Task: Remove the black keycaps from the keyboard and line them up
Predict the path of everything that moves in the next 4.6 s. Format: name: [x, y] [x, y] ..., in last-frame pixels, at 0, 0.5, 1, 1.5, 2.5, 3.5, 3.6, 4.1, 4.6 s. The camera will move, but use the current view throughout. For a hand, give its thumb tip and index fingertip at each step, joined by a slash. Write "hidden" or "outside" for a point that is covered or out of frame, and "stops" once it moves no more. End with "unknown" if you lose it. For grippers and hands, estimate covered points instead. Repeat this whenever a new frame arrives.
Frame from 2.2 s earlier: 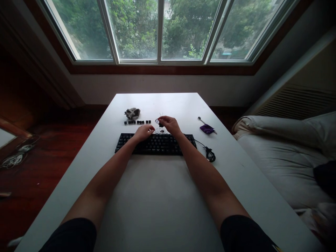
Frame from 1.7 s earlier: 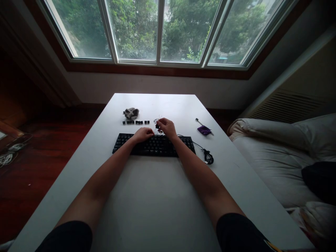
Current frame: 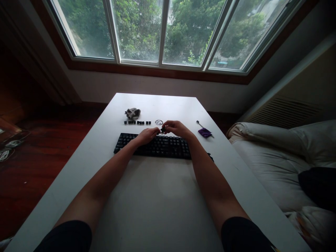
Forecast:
wire keycap puller with dark handle: [164, 129] [165, 128] [167, 127] [167, 128] [172, 122] [176, 119] [176, 119] [177, 115] [193, 124]
black keycap: [159, 132] [159, 131] [160, 132] [160, 132] [154, 123] stops
left hand: [157, 132]/[160, 133] [159, 129]/[161, 134] [159, 129]/[162, 134] [160, 130]/[163, 134] [154, 126]/[156, 123] [155, 123]/[156, 122] [155, 123]/[156, 122] [156, 124]/[157, 119] [160, 157]/[164, 138]
right hand: [164, 128]/[162, 127] [168, 125]/[165, 125] [169, 125]/[167, 125] [169, 125]/[167, 125] [175, 120]/[172, 120] [179, 116]/[177, 116] [180, 116]/[177, 116] [181, 113]/[179, 114] [190, 123]/[191, 121]

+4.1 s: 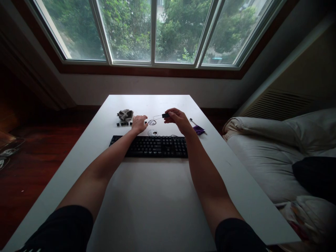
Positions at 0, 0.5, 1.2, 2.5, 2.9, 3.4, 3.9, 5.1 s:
wire keycap puller with dark handle: [165, 115] [182, 122] [151, 129] [151, 134] [152, 134] [152, 134] [153, 131] [160, 128]
black keycap: hidden hidden hidden hidden [146, 138] [146, 137] [146, 135] [148, 121]
left hand: [148, 124]/[148, 120] [151, 158]/[155, 138] [144, 157]/[144, 137] [145, 149]/[145, 134] [145, 137]/[150, 136] [146, 136]/[149, 139] [146, 136]/[149, 137] [147, 123]/[150, 121]
right hand: [168, 113]/[166, 114] [179, 122]/[180, 120] [149, 127]/[151, 128] [152, 132]/[152, 133] [154, 132]/[155, 132] [154, 132]/[154, 132] [156, 129]/[156, 129] [163, 124]/[162, 125]

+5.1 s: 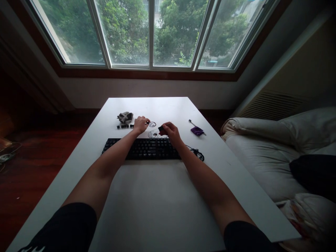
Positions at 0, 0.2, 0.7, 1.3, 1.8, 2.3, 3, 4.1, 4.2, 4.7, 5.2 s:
wire keycap puller with dark handle: [161, 129] [162, 129] [161, 129] [161, 129] [157, 131] [153, 131] [153, 133] [157, 131] [157, 131] [159, 130] [161, 128]
black keycap: hidden hidden hidden hidden hidden hidden hidden [150, 134] [150, 134] [148, 133] [149, 125]
left hand: [148, 124]/[150, 123] [149, 125]/[151, 124] [150, 125]/[150, 124] [150, 124]/[151, 122] [149, 130]/[150, 129] [149, 142]/[151, 139] [149, 142]/[152, 139] [151, 133]/[153, 136] [151, 133]/[153, 137] [150, 130]/[151, 135] [151, 126]/[150, 124]
right hand: [164, 125]/[163, 126] [164, 125]/[164, 126] [164, 125]/[164, 126] [164, 125]/[163, 126] [157, 128]/[158, 129] [152, 129]/[152, 130] [153, 131]/[153, 132] [159, 130]/[159, 131] [160, 130]/[160, 130] [162, 129]/[161, 129] [165, 126]/[164, 126]

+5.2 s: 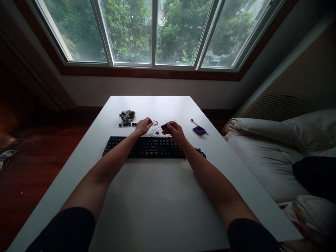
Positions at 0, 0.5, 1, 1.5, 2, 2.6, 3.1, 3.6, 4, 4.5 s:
left hand: [153, 125]/[152, 123] [155, 123]/[154, 122] [155, 123]/[154, 121] [155, 123]/[154, 121] [156, 123]/[155, 121] [154, 134]/[158, 135] [154, 138]/[158, 138] [157, 135]/[159, 135] [159, 131]/[159, 135] [158, 128]/[160, 129]
right hand: [168, 125]/[167, 125] [168, 124]/[167, 125] [168, 124]/[167, 125] [167, 125]/[166, 126] [165, 126]/[166, 127] [160, 129]/[160, 130] [160, 131]/[160, 131] [162, 128]/[163, 130] [166, 124]/[166, 127] [169, 123]/[169, 125]

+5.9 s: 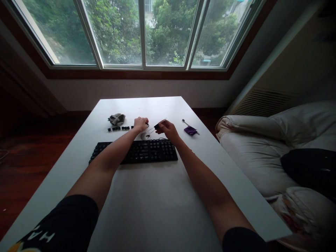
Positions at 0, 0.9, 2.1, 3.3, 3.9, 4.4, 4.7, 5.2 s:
wire keycap puller with dark handle: [157, 127] [157, 127] [153, 136] [157, 130] [161, 125] [163, 123] [163, 124] [160, 130]
black keycap: hidden hidden hidden [152, 136] [151, 123] [153, 121] [152, 123] [151, 124]
left hand: [147, 126]/[149, 123] [148, 124]/[149, 122] [149, 142]/[152, 140] [152, 133]/[154, 138] [150, 124]/[153, 124] [153, 123]/[154, 124] [152, 123]/[154, 121] [152, 131]/[154, 131]
right hand: [159, 123]/[159, 125] [159, 124]/[159, 126] [152, 135]/[152, 136] [158, 128]/[159, 129] [162, 123]/[163, 124] [165, 121]/[165, 123] [164, 122]/[165, 124] [160, 128]/[160, 130]

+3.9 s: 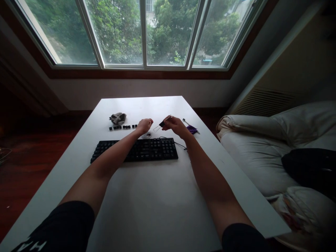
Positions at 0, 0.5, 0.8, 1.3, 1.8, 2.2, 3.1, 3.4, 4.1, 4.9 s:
wire keycap puller with dark handle: [162, 124] [164, 122] [164, 123] [161, 129] [156, 132] [157, 133] [156, 134] [156, 134] [161, 132] [163, 129]
left hand: [151, 123]/[154, 123] [154, 122]/[155, 123] [153, 122]/[155, 120] [153, 129]/[155, 130] [150, 139]/[157, 138] [152, 140]/[156, 139] [154, 141]/[156, 140] [154, 140]/[156, 140] [154, 135]/[158, 134] [157, 132]/[159, 133]
right hand: [163, 121]/[164, 123] [166, 119]/[166, 121] [165, 120]/[165, 122] [161, 127]/[161, 129] [156, 130]/[157, 131] [157, 131]/[157, 133] [158, 134]/[154, 135] [155, 136]/[154, 136] [160, 130]/[158, 131] [162, 125]/[161, 127]

